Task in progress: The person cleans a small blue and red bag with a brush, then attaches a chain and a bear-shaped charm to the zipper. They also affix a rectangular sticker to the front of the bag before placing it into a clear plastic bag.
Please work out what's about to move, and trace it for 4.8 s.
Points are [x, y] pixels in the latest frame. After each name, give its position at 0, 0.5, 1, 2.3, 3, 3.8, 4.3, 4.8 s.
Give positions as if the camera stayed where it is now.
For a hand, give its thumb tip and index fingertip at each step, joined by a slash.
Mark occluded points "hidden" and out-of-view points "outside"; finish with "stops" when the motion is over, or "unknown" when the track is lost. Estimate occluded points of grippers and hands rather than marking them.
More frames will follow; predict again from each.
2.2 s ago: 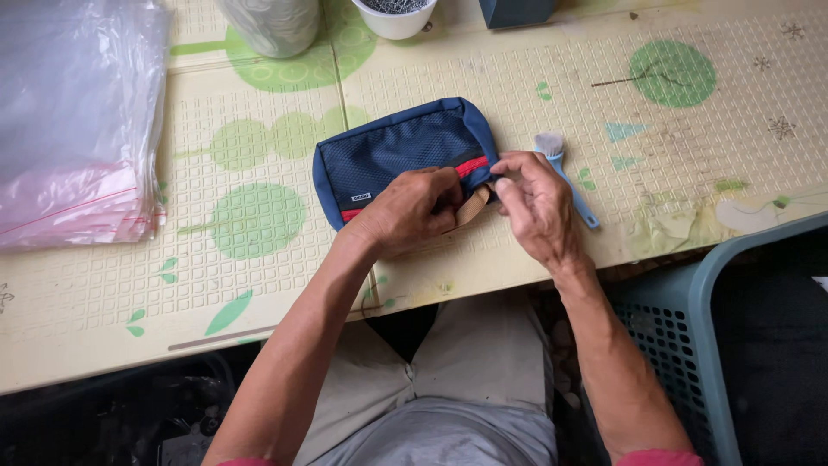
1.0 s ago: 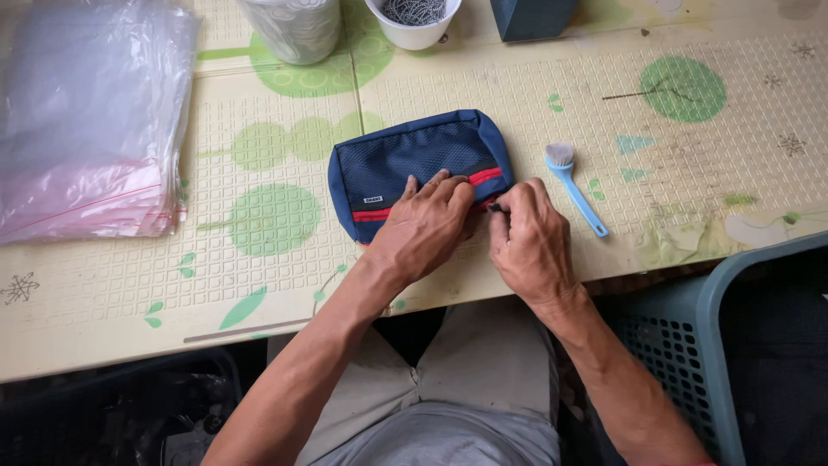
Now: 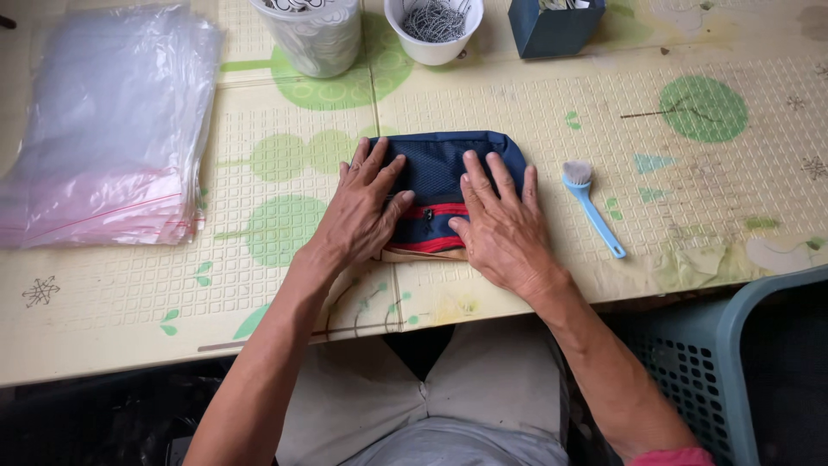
short silver ball chain: hidden hidden hidden outside [424, 128] [409, 155] [408, 149] [408, 158]
left hand: [412, 193]/[404, 159] [447, 205]/[447, 158] [453, 202]/[451, 157] [453, 197]/[447, 151] [430, 150]/[420, 133] [402, 129]/[380, 127] [409, 127]/[387, 127] [414, 132]/[390, 131]
right hand: [450, 224]/[464, 180] [437, 221]/[455, 171] [450, 179]/[451, 161] outside [430, 111]/[431, 120] [415, 147]/[419, 158] [406, 148]/[411, 141] [406, 161]/[408, 154]

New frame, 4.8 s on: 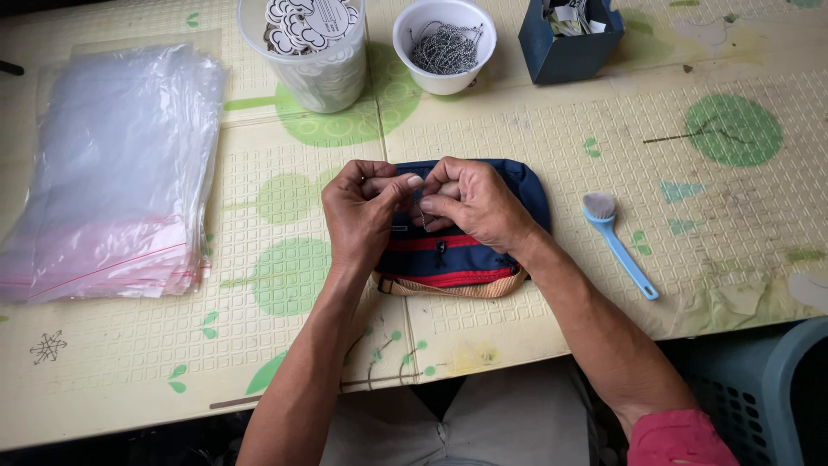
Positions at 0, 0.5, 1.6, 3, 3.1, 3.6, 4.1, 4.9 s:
short silver ball chain: [419, 201] [418, 198] [428, 176] [533, 212] [537, 237] [514, 260] stops
left hand: [425, 176]/[400, 174] [416, 170]/[392, 170] [408, 169]/[386, 162] [479, 250]/[484, 233] [494, 271]/[503, 247] [499, 273]/[504, 263] [498, 262]/[510, 253] [507, 273]/[512, 266]
right hand: [417, 203]/[419, 195] [411, 189]/[414, 181] [432, 170]/[430, 178] [543, 206]/[543, 209] [546, 231]/[546, 233] [522, 257]/[523, 260] stops

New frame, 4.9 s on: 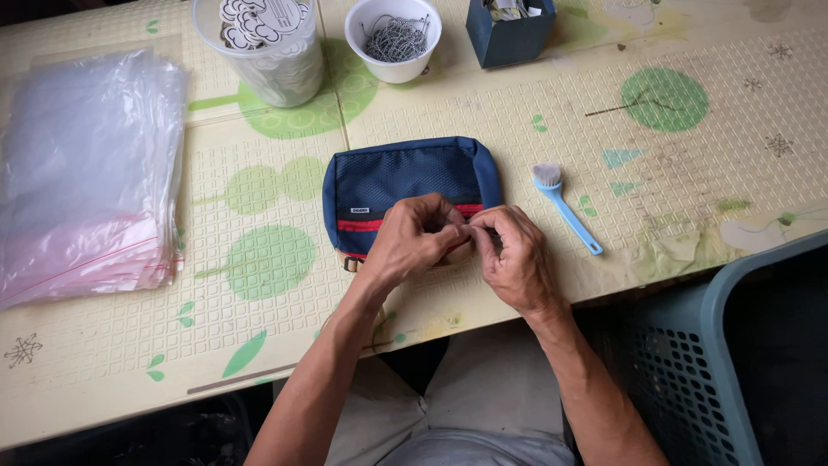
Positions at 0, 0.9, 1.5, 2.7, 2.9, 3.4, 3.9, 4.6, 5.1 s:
left hand: [460, 237]/[465, 231] [451, 220]/[448, 215] [452, 220]/[450, 218] [451, 235]/[451, 212] [448, 234]/[452, 210] [448, 231]/[449, 214] [445, 231]/[451, 212] [446, 234]/[447, 191] [448, 239]/[445, 189]
right hand: [473, 223]/[474, 230] [464, 219]/[467, 223] [460, 219]/[461, 222] [458, 226]/[459, 227] [458, 225]/[459, 226] [459, 225]/[462, 226] [460, 223]/[461, 226] [471, 213]/[458, 210] [467, 215]/[461, 219]

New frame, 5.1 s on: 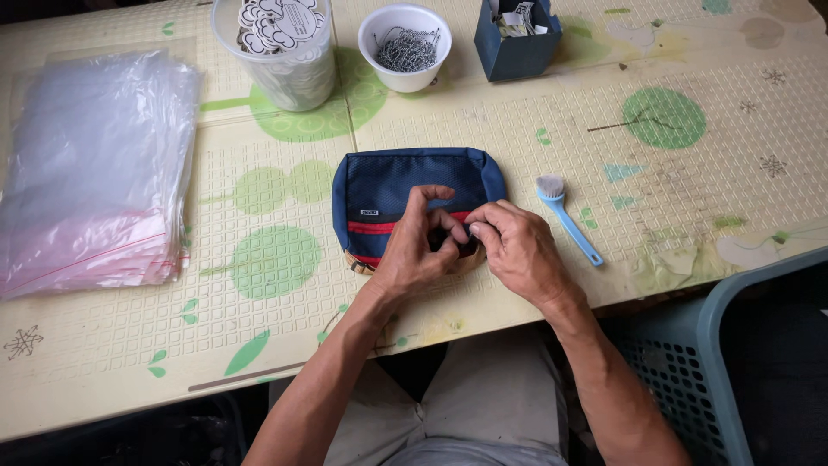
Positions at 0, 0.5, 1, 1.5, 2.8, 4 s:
left hand: [453, 244]/[452, 196] [452, 240]/[445, 196] [452, 231]/[455, 208] [456, 231]/[458, 212] [457, 232]/[458, 216] [456, 234]/[458, 222]
right hand: [473, 222]/[467, 226] [463, 237]/[462, 236] [467, 236]/[464, 239] [476, 230]/[468, 225] stops

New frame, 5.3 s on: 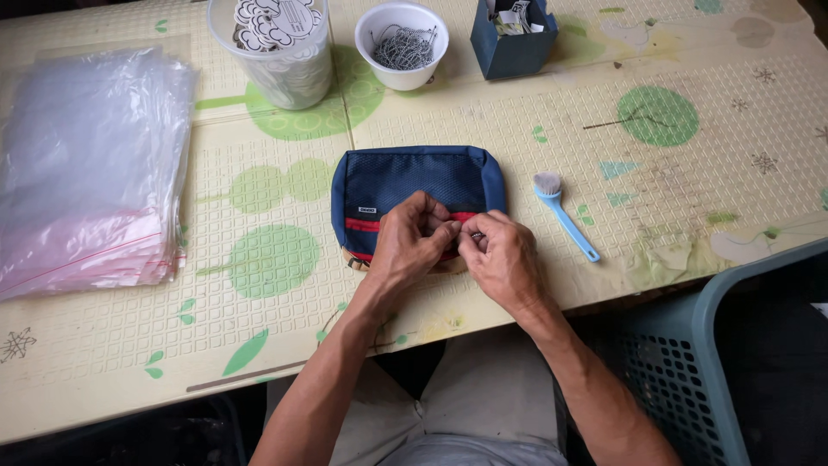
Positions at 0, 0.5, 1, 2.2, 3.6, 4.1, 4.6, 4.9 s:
bear-shaped charm tag: hidden hidden hidden hidden hidden outside [337, 70] [438, 217]
left hand: [454, 228]/[448, 221] [452, 231]/[452, 217] [454, 229]/[447, 216] [451, 227]/[435, 219] [283, 4]/[254, 20] outside [326, 80]/[312, 50] [428, 227]/[432, 224]

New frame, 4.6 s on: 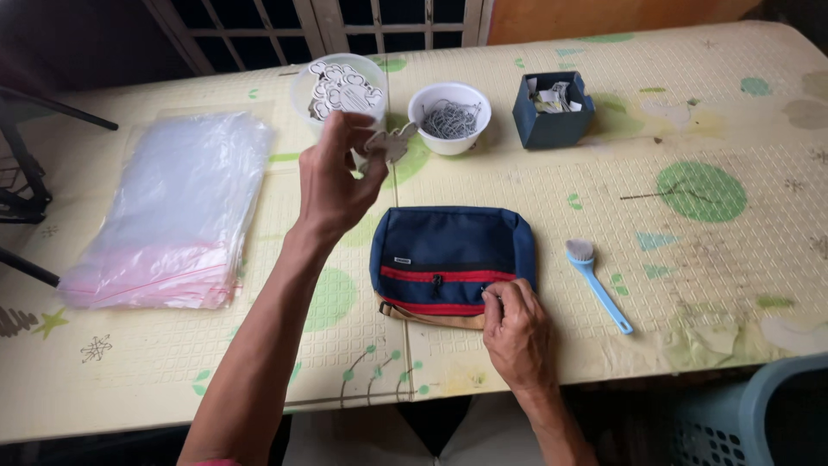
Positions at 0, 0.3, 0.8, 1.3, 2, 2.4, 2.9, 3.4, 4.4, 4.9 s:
bear-shaped charm tag: [388, 144] [467, 274] [484, 279] [487, 282] [482, 288] [483, 290] [479, 293] [484, 304] [473, 302] [478, 299]
left hand: [378, 151]/[369, 128] [457, 282]/[461, 281] [477, 284]/[484, 279] [479, 293]/[485, 285] [476, 299]/[486, 296] [480, 304]/[482, 296] [489, 291]/[488, 272] [487, 290]/[484, 294] [494, 335]/[476, 266] [493, 329]/[499, 294]

